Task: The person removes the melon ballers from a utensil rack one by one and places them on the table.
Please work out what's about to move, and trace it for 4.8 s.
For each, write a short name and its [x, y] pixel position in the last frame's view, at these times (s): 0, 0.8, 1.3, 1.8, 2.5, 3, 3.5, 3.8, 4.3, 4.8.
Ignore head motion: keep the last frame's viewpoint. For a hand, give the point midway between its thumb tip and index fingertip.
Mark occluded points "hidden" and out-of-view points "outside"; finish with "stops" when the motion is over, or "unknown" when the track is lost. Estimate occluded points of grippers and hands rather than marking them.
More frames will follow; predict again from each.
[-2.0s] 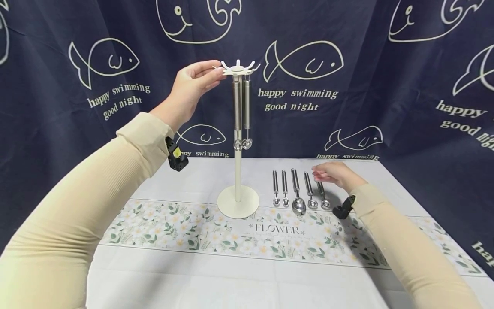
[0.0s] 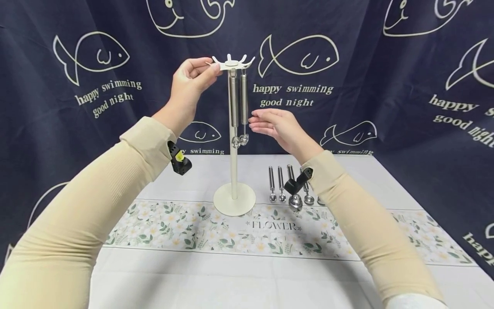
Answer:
steel melon baller: [245, 106] [244, 107] [247, 105] [254, 104] [269, 112] [278, 118] [285, 122] [287, 124] [293, 127] [302, 134]
right hand: [259, 114] [247, 102] [250, 99] [257, 99] [273, 107] [282, 113] [289, 118] [291, 120] [297, 122] [307, 128]

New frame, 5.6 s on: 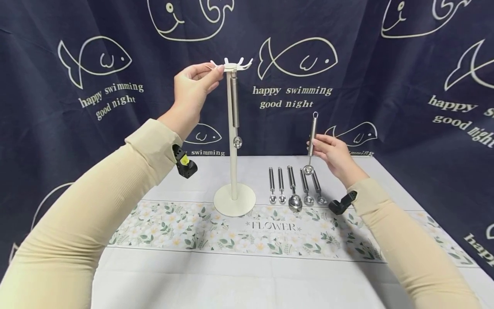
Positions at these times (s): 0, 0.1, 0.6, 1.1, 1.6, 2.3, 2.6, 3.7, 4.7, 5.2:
steel melon baller: [312, 143] [313, 144] [316, 152] [323, 158] [329, 165] [331, 177] [329, 181] [328, 186] stops
right hand: [318, 139] [319, 140] [322, 148] [329, 153] [335, 160] [336, 171] [337, 176] [334, 184] [341, 180] [340, 171]

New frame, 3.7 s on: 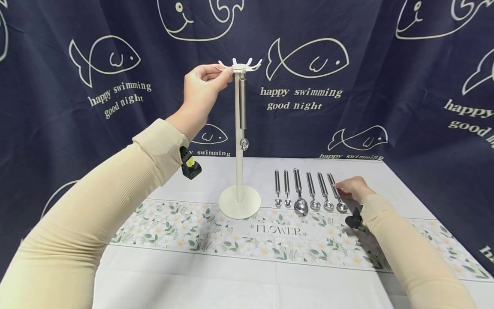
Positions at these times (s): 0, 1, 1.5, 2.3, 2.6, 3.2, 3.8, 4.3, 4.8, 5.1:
right hand: [342, 188] [349, 184] [349, 175] [333, 155] [325, 152] [303, 139] [279, 126] [255, 116] [250, 117] [251, 119]

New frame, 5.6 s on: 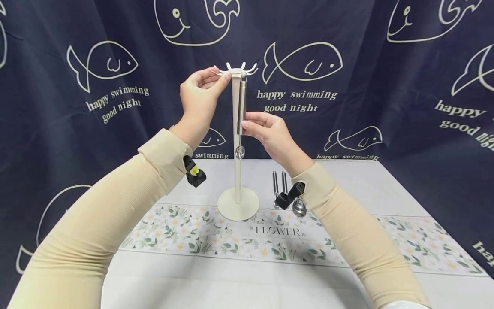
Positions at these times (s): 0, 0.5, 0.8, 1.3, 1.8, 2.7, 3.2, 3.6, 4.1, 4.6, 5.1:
steel melon baller: [242, 117] [248, 118] [258, 122] [278, 133] [304, 144] [329, 156] [339, 162] [344, 169] [345, 180] [348, 188] [345, 190]
right hand: [248, 121] [253, 121] [264, 126] [284, 136] [310, 146] [336, 158] [347, 163] [351, 170] [349, 180] [354, 189] [352, 192]

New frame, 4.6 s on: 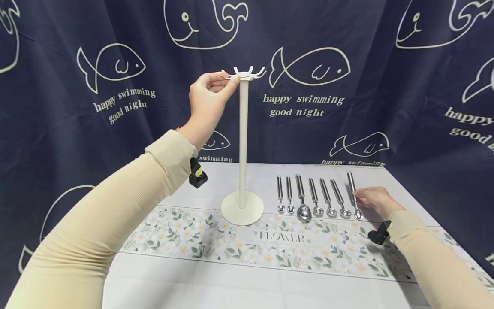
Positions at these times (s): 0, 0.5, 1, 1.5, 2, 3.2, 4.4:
left hand: [238, 76] [238, 76] [238, 76] [238, 76] [238, 75] [237, 74] [228, 86]
right hand: [360, 195] [358, 199] [359, 199] [359, 199] [358, 199] [366, 187] [354, 171]

